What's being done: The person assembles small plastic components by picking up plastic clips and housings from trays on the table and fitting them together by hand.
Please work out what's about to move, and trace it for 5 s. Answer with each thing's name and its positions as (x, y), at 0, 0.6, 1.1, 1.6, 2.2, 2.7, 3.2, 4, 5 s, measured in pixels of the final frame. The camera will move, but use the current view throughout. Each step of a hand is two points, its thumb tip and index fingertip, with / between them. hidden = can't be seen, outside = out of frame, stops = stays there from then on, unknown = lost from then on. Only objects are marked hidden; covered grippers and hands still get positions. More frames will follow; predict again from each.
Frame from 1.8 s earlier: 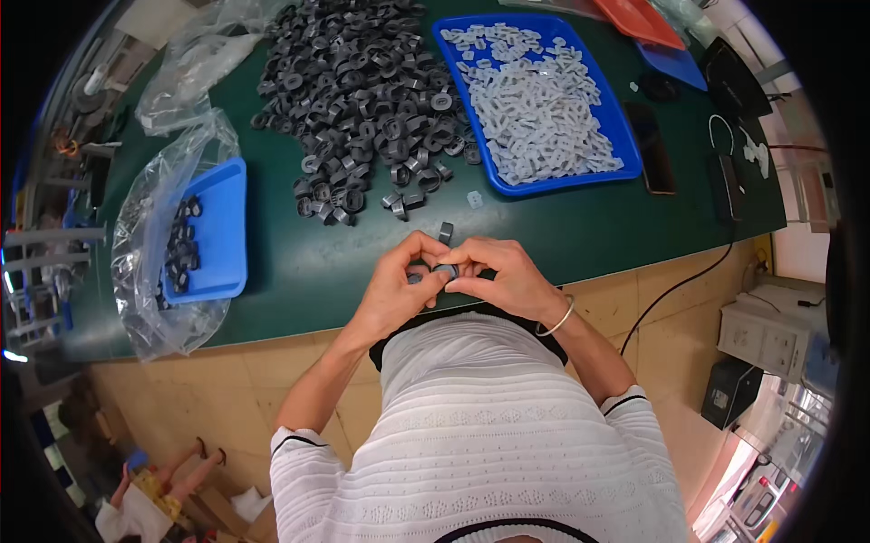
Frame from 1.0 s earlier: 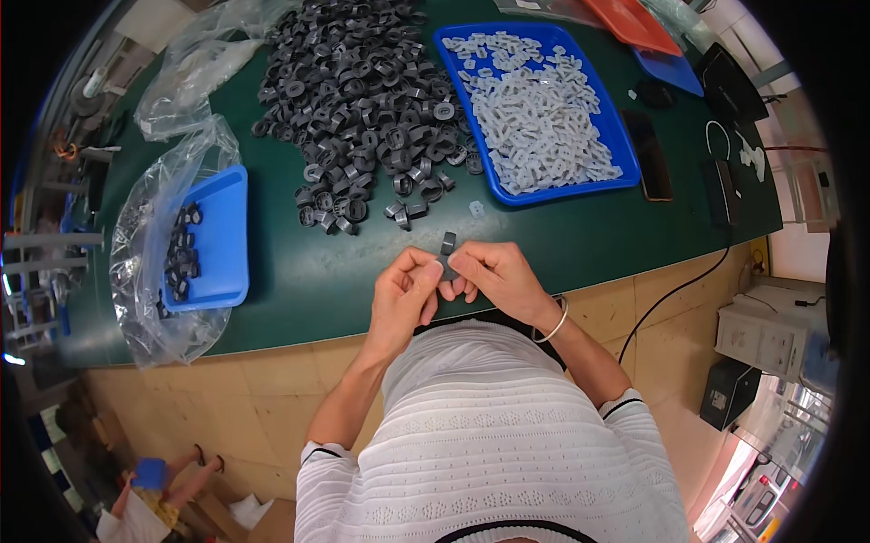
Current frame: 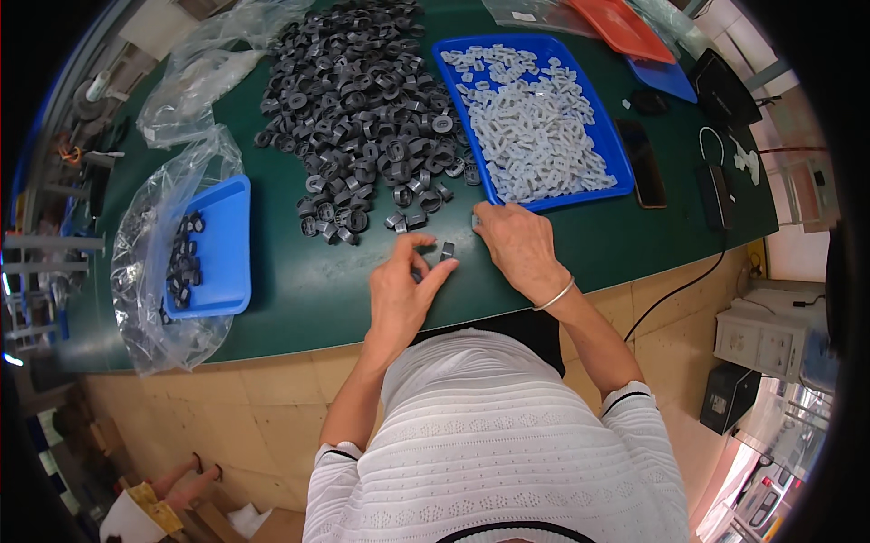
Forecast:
dark gray round plastic housing: (447, 251) (453, 244) (469, 260) (469, 260) (463, 247) (463, 253) (460, 249) (460, 250) (464, 286)
small white plastic clip: (474, 220) (494, 245) (482, 252) (488, 257) (470, 244) (461, 252) (458, 252) hidden hidden
left hand: (445, 260)/(429, 252) (432, 254)/(428, 235) (446, 256)/(434, 251) (474, 285)/(446, 269) (465, 262)/(452, 237) (459, 262)/(454, 241) (452, 261)/(447, 241) (457, 259)/(449, 239) (460, 285)/(460, 267)
right hand: (485, 231)/(481, 216) (497, 250)/(505, 244) (485, 257)/(492, 252) (495, 261)/(498, 258) (480, 245)/(487, 247) (471, 247)/(476, 250) (466, 248)/(472, 253) (462, 253)/(459, 241) (471, 301)/(462, 276)

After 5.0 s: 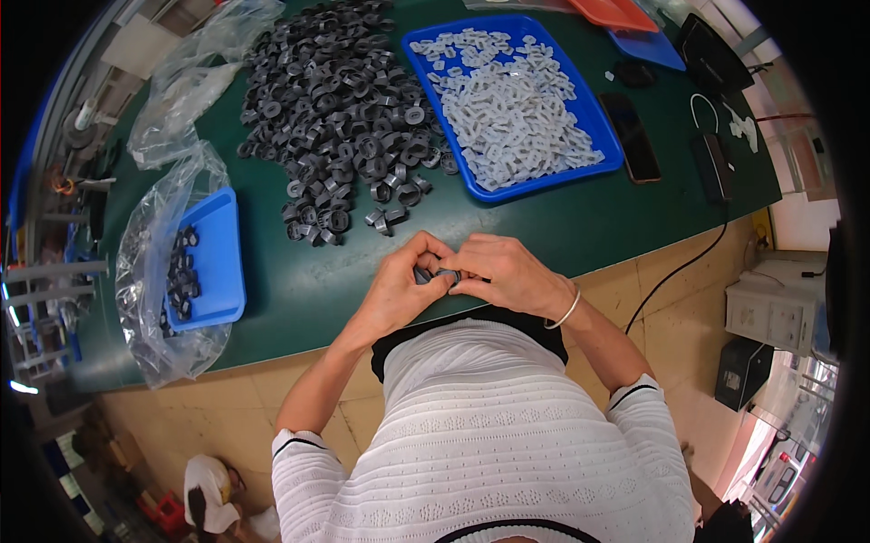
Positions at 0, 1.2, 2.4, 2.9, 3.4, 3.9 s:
dark gray round plastic housing: (447, 277) (438, 256) hidden hidden hidden hidden
left hand: (447, 276)/(446, 257) (425, 247)/(434, 266) (414, 201)/(407, 188) (411, 227)/(399, 226) (434, 251)/(435, 238) (429, 250)/(421, 235)
right hand: (459, 291)/(446, 267) (441, 265)/(446, 252) (481, 159)/(475, 147) (484, 163)/(484, 152) (458, 244)/(457, 236) (454, 242)/(454, 230)

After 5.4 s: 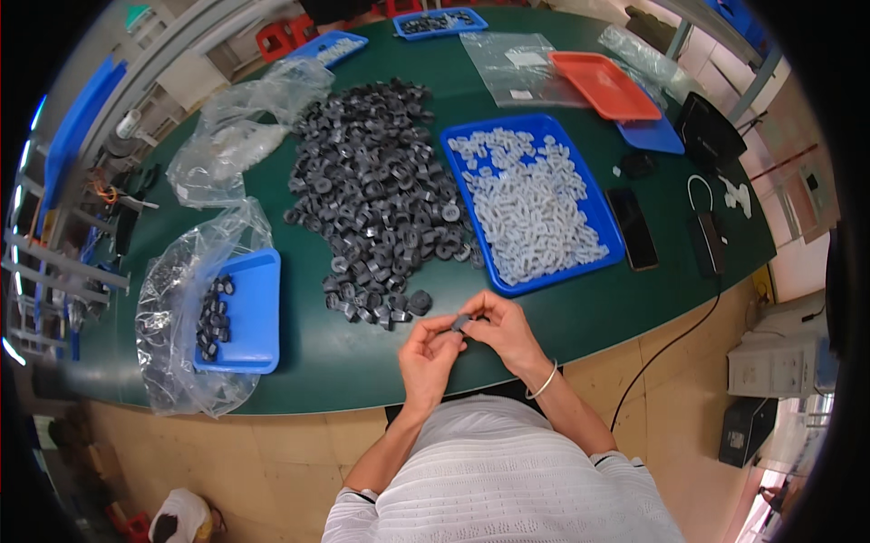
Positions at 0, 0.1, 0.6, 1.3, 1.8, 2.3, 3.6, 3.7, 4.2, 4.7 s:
dark gray round plastic housing: (461, 323) (460, 326) (444, 333) (459, 355) (460, 349) (467, 349) (463, 340) (463, 338) hidden hidden
left hand: (458, 337)/(451, 319) (460, 339)/(453, 321) (439, 333)/(434, 322) (457, 354)/(458, 343) (465, 349)/(465, 337) (465, 347)/(471, 336) (457, 341)/(453, 345) (455, 334)/(450, 337) (465, 275)/(465, 272) (456, 332)/(453, 306)
right hand: (464, 331)/(462, 315) (465, 332)/(462, 318) (454, 342)/(446, 322) (463, 369)/(461, 353) (467, 365)/(460, 348) (468, 362)/(464, 344) (465, 347)/(468, 337) (466, 346)/(467, 332) (519, 254)/(515, 241) (496, 301)/(497, 292)

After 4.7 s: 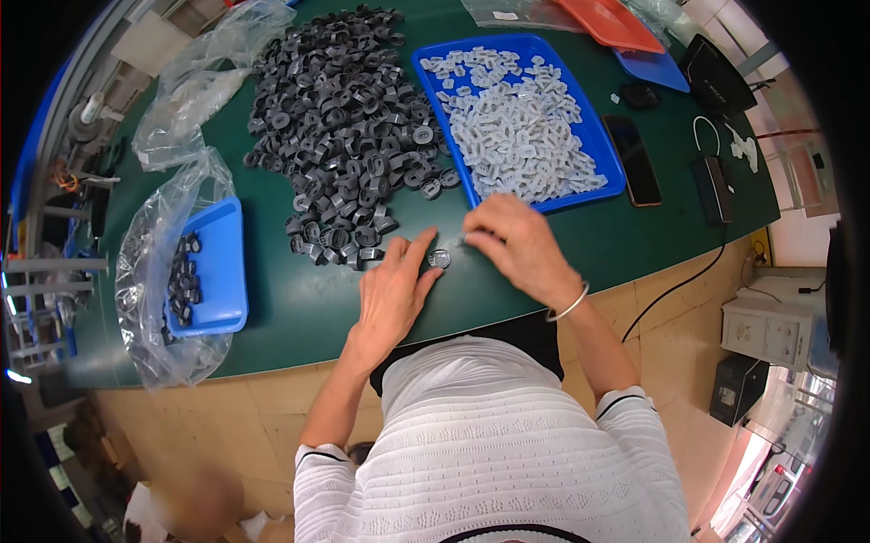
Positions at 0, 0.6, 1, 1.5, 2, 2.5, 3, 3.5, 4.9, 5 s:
dark gray round plastic housing: (439, 258) (449, 267) (450, 265) (449, 260) (437, 259) (446, 279) (445, 288) (444, 278) hidden hidden
small white plastic clip: (464, 239) (449, 264) (449, 263) hidden hidden hidden hidden hidden hidden hidden
left hand: (436, 270)/(431, 242) (443, 275)/(441, 256) (443, 275)/(438, 257) (447, 274)/(437, 255) (436, 269)/(429, 256) (444, 280)/(435, 263) (449, 287)/(442, 271) (445, 281)/(443, 270) (370, 249)/(386, 263) (381, 240)/(383, 239)
right hand: (479, 235)/(480, 225) (457, 265)/(460, 260) (459, 263)/(463, 257) (452, 260)/(451, 248) (449, 271)/(438, 247) (450, 298)/(444, 271) (449, 304)/(440, 278) (444, 294)/(445, 277) (487, 214)/(482, 205) (497, 193)/(493, 181)

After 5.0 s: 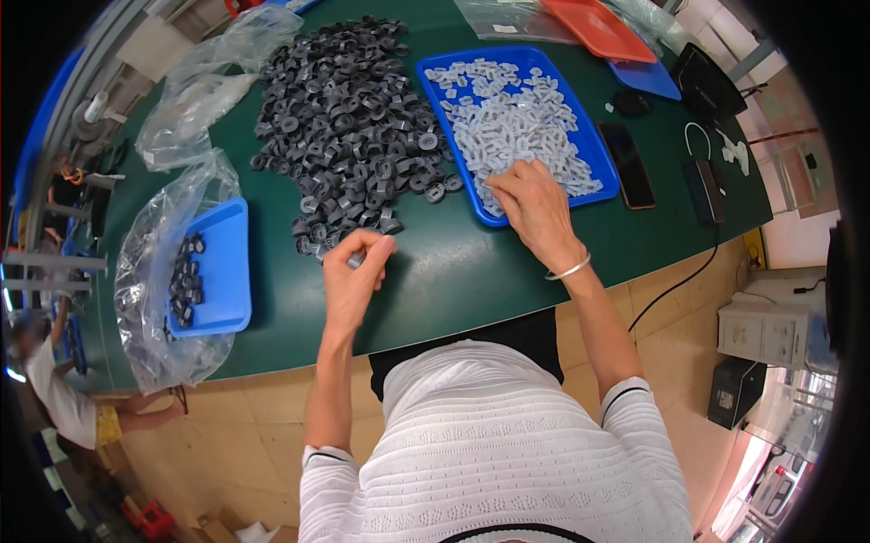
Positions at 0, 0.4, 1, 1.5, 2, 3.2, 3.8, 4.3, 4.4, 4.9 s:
dark gray round plastic housing: hidden hidden hidden hidden (425, 263) (436, 267) (439, 269) (434, 271) (432, 271) (446, 290)
small white plastic clip: hidden hidden (452, 261) (432, 257) (436, 260) (440, 268) hidden hidden hidden hidden
left hand: (385, 241)/(387, 241) (405, 242)/(398, 231) (410, 275)/(407, 255) (425, 269)/(422, 257) (424, 269)/(419, 253) (420, 269)/(423, 260) (428, 276)/(429, 265) (431, 281)/(424, 267) (426, 277)/(422, 264) (449, 292)/(440, 277)
right hand: (497, 196)/(493, 185) (490, 196)/(494, 188) (461, 264)/(458, 254) (437, 260)/(434, 256) (442, 263)/(436, 258) (451, 270)/(458, 266) (445, 272)/(449, 263) (438, 273)/(434, 259) (440, 277)/(435, 257) (452, 306)/(441, 283)

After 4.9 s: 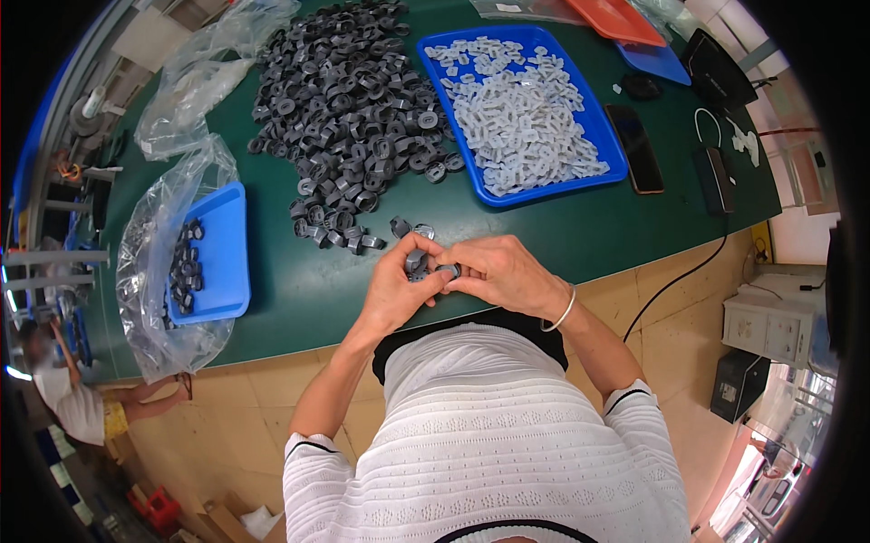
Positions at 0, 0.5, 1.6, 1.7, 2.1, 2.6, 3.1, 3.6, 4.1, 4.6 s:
dark gray round plastic housing: (447, 271) (446, 277) (463, 260) (459, 260) hidden hidden hidden hidden hidden hidden
dark gray round plastic housing: hidden hidden hidden hidden hidden hidden hidden (418, 276) (425, 262) (435, 260)
small white plastic clip: hidden hidden hidden hidden hidden hidden hidden (476, 241) (454, 267) (440, 260)
left hand: (450, 273)/(441, 258) (449, 273)/(441, 262) (455, 264)/(459, 268) (451, 265)/(456, 268) (285, 253)/(282, 249) (381, 223)/(382, 209) (434, 209)/(425, 205) (428, 281)/(416, 274) (420, 260)/(426, 244) (422, 264)/(427, 245)
right hand: (453, 288)/(441, 265) (448, 287)/(437, 267) (461, 268)/(461, 259) (458, 267)/(458, 258) (451, 266)/(441, 230) (521, 174)/(519, 167) (503, 172)/(502, 166) (489, 250)/(486, 239) (463, 267)/(462, 261) (449, 261)/(452, 252)

